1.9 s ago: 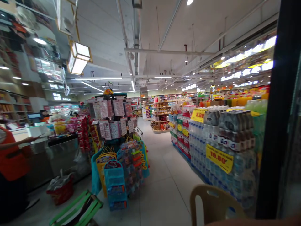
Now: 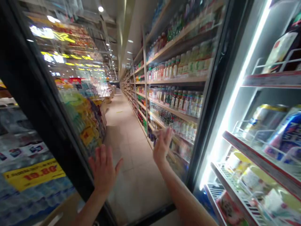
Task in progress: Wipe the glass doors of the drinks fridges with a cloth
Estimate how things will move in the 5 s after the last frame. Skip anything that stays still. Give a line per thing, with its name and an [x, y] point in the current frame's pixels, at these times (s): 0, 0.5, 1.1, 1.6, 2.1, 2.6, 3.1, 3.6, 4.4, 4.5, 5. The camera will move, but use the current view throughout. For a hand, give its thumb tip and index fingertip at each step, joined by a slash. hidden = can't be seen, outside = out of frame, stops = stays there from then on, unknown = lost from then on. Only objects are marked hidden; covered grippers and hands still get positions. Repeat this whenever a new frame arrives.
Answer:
small whitish cleaning cloth: [163, 134] [147, 144] [149, 142] [178, 139] [183, 135] [184, 127] [191, 128] [185, 125] [155, 141] [181, 128] [189, 125]
left hand: [121, 157]/[109, 147] [122, 161]/[108, 151] [121, 162]/[108, 151] [118, 165]/[109, 152] unknown
right hand: [162, 141]/[163, 130] [147, 153]/[142, 144] [152, 148]/[143, 143] [171, 143]/[168, 133] [176, 138]/[176, 128] [182, 133]/[191, 123] [187, 131]/[193, 121] [180, 131]/[188, 121] [158, 147]/[151, 141] [175, 136]/[177, 126] [180, 132]/[185, 122]

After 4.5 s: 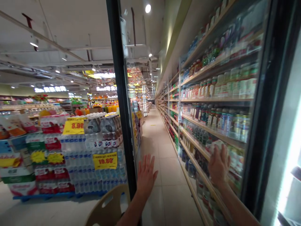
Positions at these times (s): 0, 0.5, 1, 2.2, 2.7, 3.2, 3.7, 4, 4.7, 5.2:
small whitish cleaning cloth: [218, 148] [227, 146] [219, 141] [194, 146] [225, 144] [233, 141] [210, 139] [169, 154] [157, 184] [162, 174]
left hand: [153, 169]/[154, 157] [155, 168]/[153, 157] [154, 168]/[153, 157] [158, 160]/[157, 148] [161, 159]/[157, 147] [161, 158]/[158, 147] [160, 159]/[157, 147] [166, 163]/[166, 152] [155, 186]/[164, 185] [160, 177]/[167, 173]
right hand: [211, 155]/[213, 145] [217, 152]/[222, 142] [210, 148]/[216, 138] [197, 152]/[188, 146] [217, 148]/[218, 137] [222, 143]/[229, 133] [201, 147]/[204, 136] [170, 166]/[170, 152] [186, 144]/[184, 134] [186, 144]/[184, 134]

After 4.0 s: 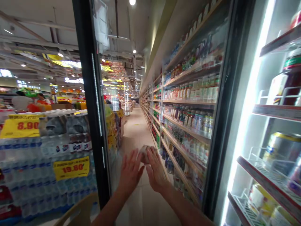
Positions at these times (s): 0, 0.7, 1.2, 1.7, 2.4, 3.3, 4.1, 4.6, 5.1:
small whitish cleaning cloth: [146, 154] [133, 187] [137, 176] [131, 157] [139, 172] [141, 162] [143, 143] [141, 157] [135, 136]
left hand: [142, 164]/[142, 153] [131, 190]/[140, 186] [135, 179]/[143, 174] [126, 164]/[135, 156] [139, 175]/[145, 170] [138, 164]/[146, 160] [140, 147]/[148, 142] [136, 159]/[146, 153] [133, 141]/[141, 134]
right hand: [146, 167]/[146, 152] [163, 143]/[162, 133] stops

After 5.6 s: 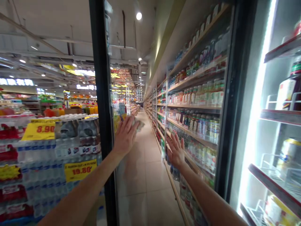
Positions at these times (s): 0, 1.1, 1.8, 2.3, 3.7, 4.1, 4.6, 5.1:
small whitish cleaning cloth: [134, 126] [151, 149] [154, 143] [149, 134] [192, 126] [208, 128] [201, 113] [190, 107]
left hand: [136, 137]/[140, 127] [147, 151]/[156, 146] [150, 144]/[158, 138] [148, 144]/[155, 135] [148, 141]/[144, 126] stops
right hand: [169, 149]/[167, 139] [169, 150]/[168, 139] [169, 150]/[169, 139] [169, 150]/[169, 139] [185, 134]/[184, 126] [201, 131]/[203, 122] [195, 120]/[195, 112] [186, 115]/[185, 107]

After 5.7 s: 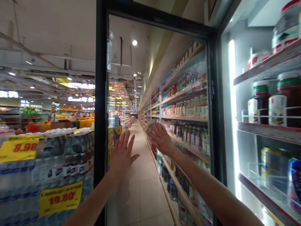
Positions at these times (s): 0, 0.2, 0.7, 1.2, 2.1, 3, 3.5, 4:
small whitish cleaning cloth: [153, 129] [178, 115] [145, 108] [130, 127] [176, 159] [183, 166] [162, 165] [173, 163]
left hand: [136, 151]/[133, 135] [133, 148]/[132, 134] [111, 149]/[105, 132] [110, 167]/[109, 147] [122, 181]/[120, 161] [135, 180]/[132, 162] [135, 178]/[132, 161] [136, 176]/[132, 161]
right hand: [155, 138]/[150, 133] [172, 121]/[169, 114] [142, 118]/[139, 112] [130, 141]/[125, 136] [167, 170]/[167, 159] [179, 175]/[178, 163] [164, 177]/[159, 167] [176, 173]/[170, 164]

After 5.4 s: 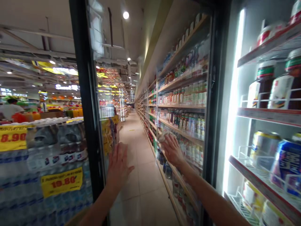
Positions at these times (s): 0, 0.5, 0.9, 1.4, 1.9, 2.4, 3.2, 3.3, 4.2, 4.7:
small whitish cleaning cloth: [166, 138] [170, 135] [166, 132] [164, 130] [159, 128] [156, 125] [157, 112] [165, 115] [159, 121] [170, 112]
left hand: [130, 160]/[127, 146] [131, 161]/[127, 146] [130, 162]/[126, 147] [131, 154]/[131, 138] [130, 148]/[130, 131] [138, 140]/[137, 122] stops
right hand: [166, 147]/[161, 141] [167, 144]/[163, 136] [165, 141]/[161, 133] [163, 141]/[159, 133] [162, 138]/[157, 132] [157, 136]/[152, 130] [161, 121]/[155, 116] [165, 121]/[160, 115] [160, 130]/[154, 125] [164, 121]/[161, 113]

